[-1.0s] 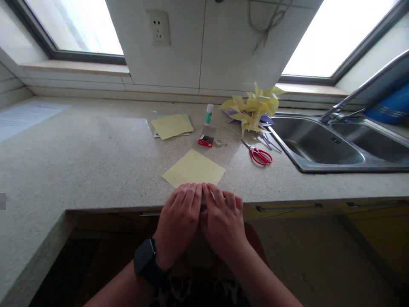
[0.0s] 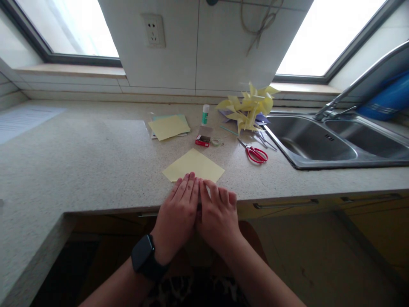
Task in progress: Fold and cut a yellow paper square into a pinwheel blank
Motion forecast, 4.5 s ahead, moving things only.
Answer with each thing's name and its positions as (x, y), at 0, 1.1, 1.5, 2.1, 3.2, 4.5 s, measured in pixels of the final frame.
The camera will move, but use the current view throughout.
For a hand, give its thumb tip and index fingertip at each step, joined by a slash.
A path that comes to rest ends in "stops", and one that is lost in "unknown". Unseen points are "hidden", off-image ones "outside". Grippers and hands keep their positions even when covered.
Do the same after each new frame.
left hand: (194, 202)/(200, 181) (194, 200)/(199, 177) (193, 211)/(200, 187) (194, 205)/(199, 181) (193, 207)/(200, 186) (195, 202)/(202, 181)
right hand: (198, 203)/(200, 182) (198, 206)/(199, 178) (200, 218)/(199, 188) (200, 213)/(199, 181) (202, 215)/(200, 188) (203, 208)/(202, 188)

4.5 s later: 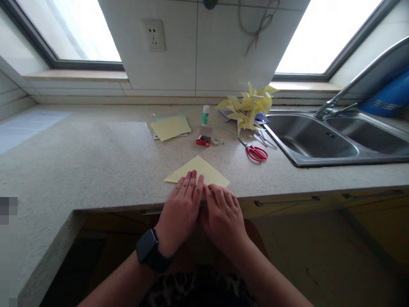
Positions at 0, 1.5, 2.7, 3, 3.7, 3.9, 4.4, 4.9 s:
right hand: (204, 205)/(204, 186) (204, 203)/(203, 183) (211, 201)/(206, 188) (209, 204)/(206, 185) (208, 203)/(206, 178) (208, 203)/(206, 178) (208, 202)/(207, 180) (213, 205)/(207, 187)

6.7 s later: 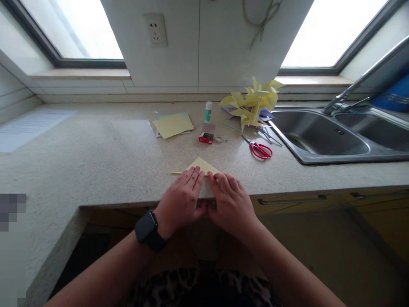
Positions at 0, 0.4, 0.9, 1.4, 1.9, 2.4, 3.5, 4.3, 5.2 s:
left hand: (204, 202)/(205, 174) (206, 201)/(206, 169) (216, 201)/(205, 167) (199, 202)/(199, 181) (203, 199)/(199, 177) (203, 197)/(199, 174) (216, 194)/(200, 161) (210, 179)/(199, 152) (208, 181)/(198, 165)
right hand: (210, 201)/(209, 174) (210, 201)/(210, 172) (210, 200)/(210, 172) (212, 204)/(211, 179) (210, 201)/(211, 174) (208, 200)/(210, 174) (204, 196)/(209, 161) (197, 186)/(210, 155) (205, 172)/(207, 158)

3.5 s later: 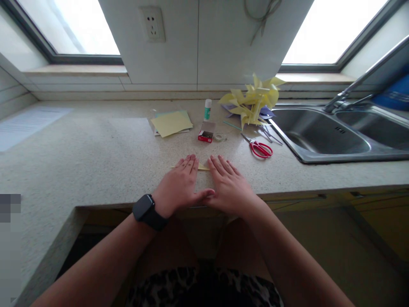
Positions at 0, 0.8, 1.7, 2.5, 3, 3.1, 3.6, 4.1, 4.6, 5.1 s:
yellow paper square (rolled stick): (203, 169) (202, 165) (201, 166) (202, 173) (202, 179) (202, 179) (203, 179) (205, 187) (210, 191) (207, 161)
left hand: (216, 195)/(200, 160) (209, 179)/(199, 151) (207, 181)/(197, 164) (194, 177)/(198, 176) (196, 182)/(201, 182) (195, 181)/(200, 181) (196, 184)/(199, 183) (205, 189)/(208, 194) (215, 194)/(216, 194) (212, 167)/(209, 165)
right hand: (203, 195)/(209, 161) (197, 186)/(210, 154) (204, 172)/(207, 157) (207, 177)/(208, 174) (209, 180)/(210, 183) (209, 179)/(209, 182) (207, 181)/(208, 182) (213, 188)/(207, 191) (218, 186)/(215, 188) (215, 166)/(216, 164)

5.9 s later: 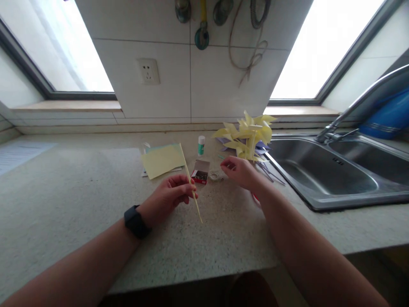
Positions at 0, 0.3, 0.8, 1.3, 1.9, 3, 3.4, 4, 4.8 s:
small clear tape roll: (215, 176) (215, 176) (216, 177) (216, 171) (205, 182) (206, 192) (205, 191) (205, 191) (207, 195)
left hand: (196, 186)/(194, 187) (198, 188)/(196, 188) (200, 192)/(198, 191) (201, 194)/(199, 192) (198, 189)/(197, 186) (199, 192)/(201, 188) (199, 192)/(201, 187) (199, 193)/(200, 188) (200, 194)/(202, 191)
right hand: (223, 167)/(221, 167) (224, 177)/(216, 173) (218, 180)/(216, 180) (220, 172)/(220, 173) (210, 176)/(209, 182) (204, 196)/(209, 186) (205, 191)/(210, 185) (204, 191)/(209, 183) (203, 194)/(210, 187)

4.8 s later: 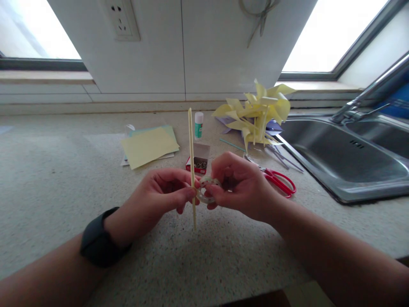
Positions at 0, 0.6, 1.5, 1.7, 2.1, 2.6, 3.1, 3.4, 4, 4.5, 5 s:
yellow paper square (rolled stick): (192, 171) (193, 169) (208, 192) (207, 194) (208, 197) (193, 173) (178, 153) (181, 160) (186, 167) (188, 170) (189, 170)
small clear tape roll: (207, 190) (208, 191) (200, 173) (199, 171) (199, 174) (196, 165) (202, 167) (209, 165) (199, 170) stops
left hand: (197, 191)/(200, 186) (197, 191)/(200, 187) (190, 192)/(199, 185) (189, 193)/(199, 186) (190, 194)/(202, 187) (181, 182)/(189, 176) (189, 174)/(188, 170) (190, 173)/(190, 168) (192, 173)/(192, 169) (195, 174)/(194, 171) (195, 175)/(195, 171)
right hand: (203, 191)/(213, 180) (205, 192)/(222, 178) (208, 178)/(210, 174) (209, 176)/(208, 175) (211, 178)/(210, 178) (217, 163)/(218, 164) (207, 168)/(208, 167) (215, 174)/(208, 166) (211, 184)/(199, 181) (208, 185)/(195, 182) (207, 185)/(194, 181)

